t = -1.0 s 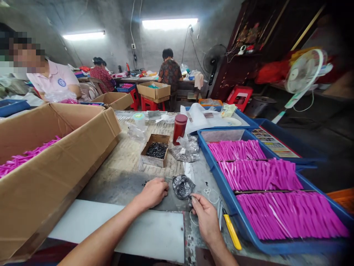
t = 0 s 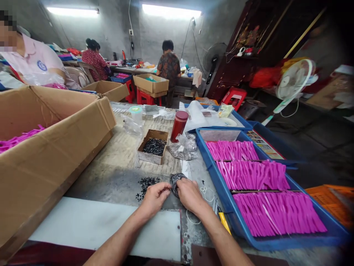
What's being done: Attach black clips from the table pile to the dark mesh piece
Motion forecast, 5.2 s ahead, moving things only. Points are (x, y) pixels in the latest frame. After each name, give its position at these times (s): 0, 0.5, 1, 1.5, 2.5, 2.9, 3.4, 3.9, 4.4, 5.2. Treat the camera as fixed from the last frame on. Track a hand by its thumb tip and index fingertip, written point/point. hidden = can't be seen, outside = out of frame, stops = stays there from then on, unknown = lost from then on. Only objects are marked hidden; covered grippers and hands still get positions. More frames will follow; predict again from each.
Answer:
small black clip: (170, 190) (170, 192) (171, 193) (173, 195) (174, 197) (173, 195) (151, 144) hidden hidden hidden
left hand: (168, 192)/(173, 191) (169, 194)/(172, 193) (172, 194)/(172, 194) (173, 195)/(173, 197) (175, 199)/(173, 202) (173, 196)/(171, 198) (152, 146)/(153, 144) (158, 188)/(160, 190) (159, 189)/(160, 192) (161, 191)/(162, 194)
right hand: (181, 187)/(177, 189) (182, 188)/(179, 189) (180, 196)/(175, 193) (177, 197)/(174, 196) (176, 198)/(175, 195) (177, 197)/(177, 191) (185, 199)/(183, 197) (186, 200)/(184, 199) (187, 199)/(184, 198) (185, 190)/(182, 191)

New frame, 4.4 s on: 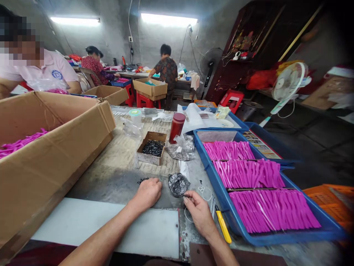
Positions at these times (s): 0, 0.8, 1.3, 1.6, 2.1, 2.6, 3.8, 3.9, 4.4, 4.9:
small black clip: hidden hidden hidden hidden hidden (168, 190) (176, 192) stops
left hand: (158, 188)/(159, 192) (160, 190)/(161, 193) (160, 190)/(161, 194) (160, 188)/(160, 193) (163, 192)/(164, 194) (164, 192)/(168, 196) (175, 197)/(176, 188) (175, 197)/(176, 188) (175, 199)/(177, 189) (175, 200)/(178, 188)
right hand: (184, 197)/(182, 197) (183, 189)/(180, 190) (178, 186)/(176, 188) (179, 187)/(177, 189) (181, 188)/(175, 187) (185, 191)/(175, 187) (177, 191)/(178, 195) (177, 191)/(177, 195) (176, 193)/(179, 198) (177, 194)/(179, 199)

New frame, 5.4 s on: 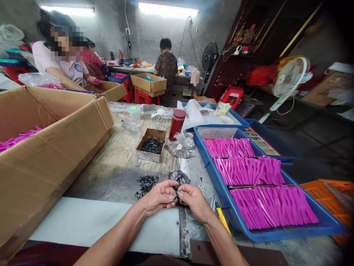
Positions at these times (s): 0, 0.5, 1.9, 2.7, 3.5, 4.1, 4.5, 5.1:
left hand: (175, 199)/(178, 186) (174, 199)/(178, 185) (174, 200)/(178, 186) (174, 202)/(178, 187) (174, 198)/(177, 185) (173, 197)/(176, 184) (172, 197)/(176, 184) (158, 160)/(156, 152)
right hand: (178, 192)/(180, 197) (177, 192)/(180, 197) (177, 194)/(180, 198) (177, 196)/(179, 201) (177, 192)/(178, 198) (176, 192)/(178, 198) (176, 191)/(178, 197) (186, 191)/(185, 196)

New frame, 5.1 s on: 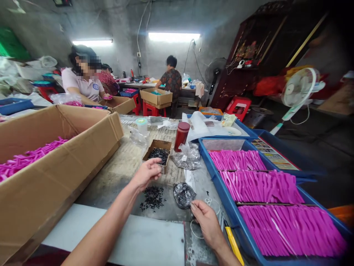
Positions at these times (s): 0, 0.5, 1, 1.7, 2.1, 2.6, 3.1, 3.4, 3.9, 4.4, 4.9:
small black clip: hidden hidden hidden hidden hidden (172, 193) (174, 197) (175, 200) (175, 200) (176, 202) (177, 202)
left hand: (163, 170)/(162, 162) (159, 166)/(162, 160) (162, 191)/(164, 195) (162, 189)/(163, 192) (165, 192)/(166, 196) (169, 195)/(172, 198) (174, 202)/(178, 197) (174, 204)/(177, 203) (174, 203)/(174, 205) (176, 204)/(177, 206) (177, 205)/(177, 206)
right hand: (191, 204)/(190, 210) (194, 207)/(193, 213) (193, 208)/(191, 214) (193, 209)/(192, 215) (193, 207)/(192, 213) (186, 199)/(182, 200) (185, 199)/(183, 200) (185, 201)/(183, 202) (185, 199)/(183, 201) (187, 199)/(183, 195) (182, 203)/(181, 201)

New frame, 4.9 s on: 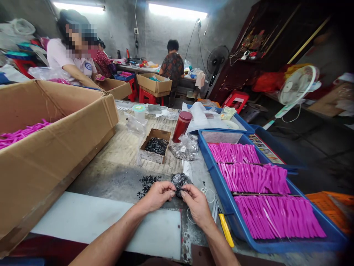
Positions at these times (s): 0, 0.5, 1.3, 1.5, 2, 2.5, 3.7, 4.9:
left hand: (175, 195)/(176, 195) (176, 195)/(176, 197) (175, 193)/(177, 197) (175, 193)/(178, 197) (174, 193)/(177, 197) (172, 190)/(175, 193) (163, 187)/(164, 191) (171, 189)/(176, 187)
right hand: (181, 192)/(180, 191) (181, 192)/(182, 193) (181, 191)/(180, 193) (181, 192)/(181, 193) (179, 193)/(180, 195) (180, 193)/(179, 192) (193, 196)/(191, 195) (183, 188)/(180, 190)

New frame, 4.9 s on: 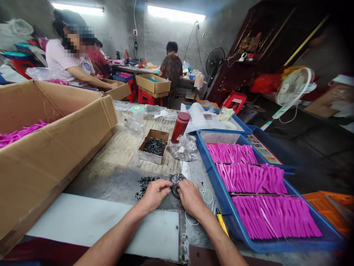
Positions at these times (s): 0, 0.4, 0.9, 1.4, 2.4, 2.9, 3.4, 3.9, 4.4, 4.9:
small black clip: (171, 187) (172, 189) (175, 191) (177, 195) (176, 194) (153, 145) hidden hidden hidden hidden
left hand: (169, 190)/(174, 188) (169, 190)/(173, 191) (173, 193)/(174, 196) (174, 195)/(175, 199) (172, 196)/(175, 199) (152, 147)/(155, 148) (158, 192)/(159, 194) (158, 196)/(158, 199) (162, 198)/(162, 203) (159, 182)/(164, 184)
right hand: (181, 189)/(178, 191) (183, 189)/(178, 188) (179, 194)/(176, 190) (179, 198)/(178, 194) (180, 193)/(179, 188) (185, 196)/(184, 193) (188, 199)/(187, 195) (187, 199)/(185, 196) (182, 189)/(178, 189) (180, 188)/(177, 189)

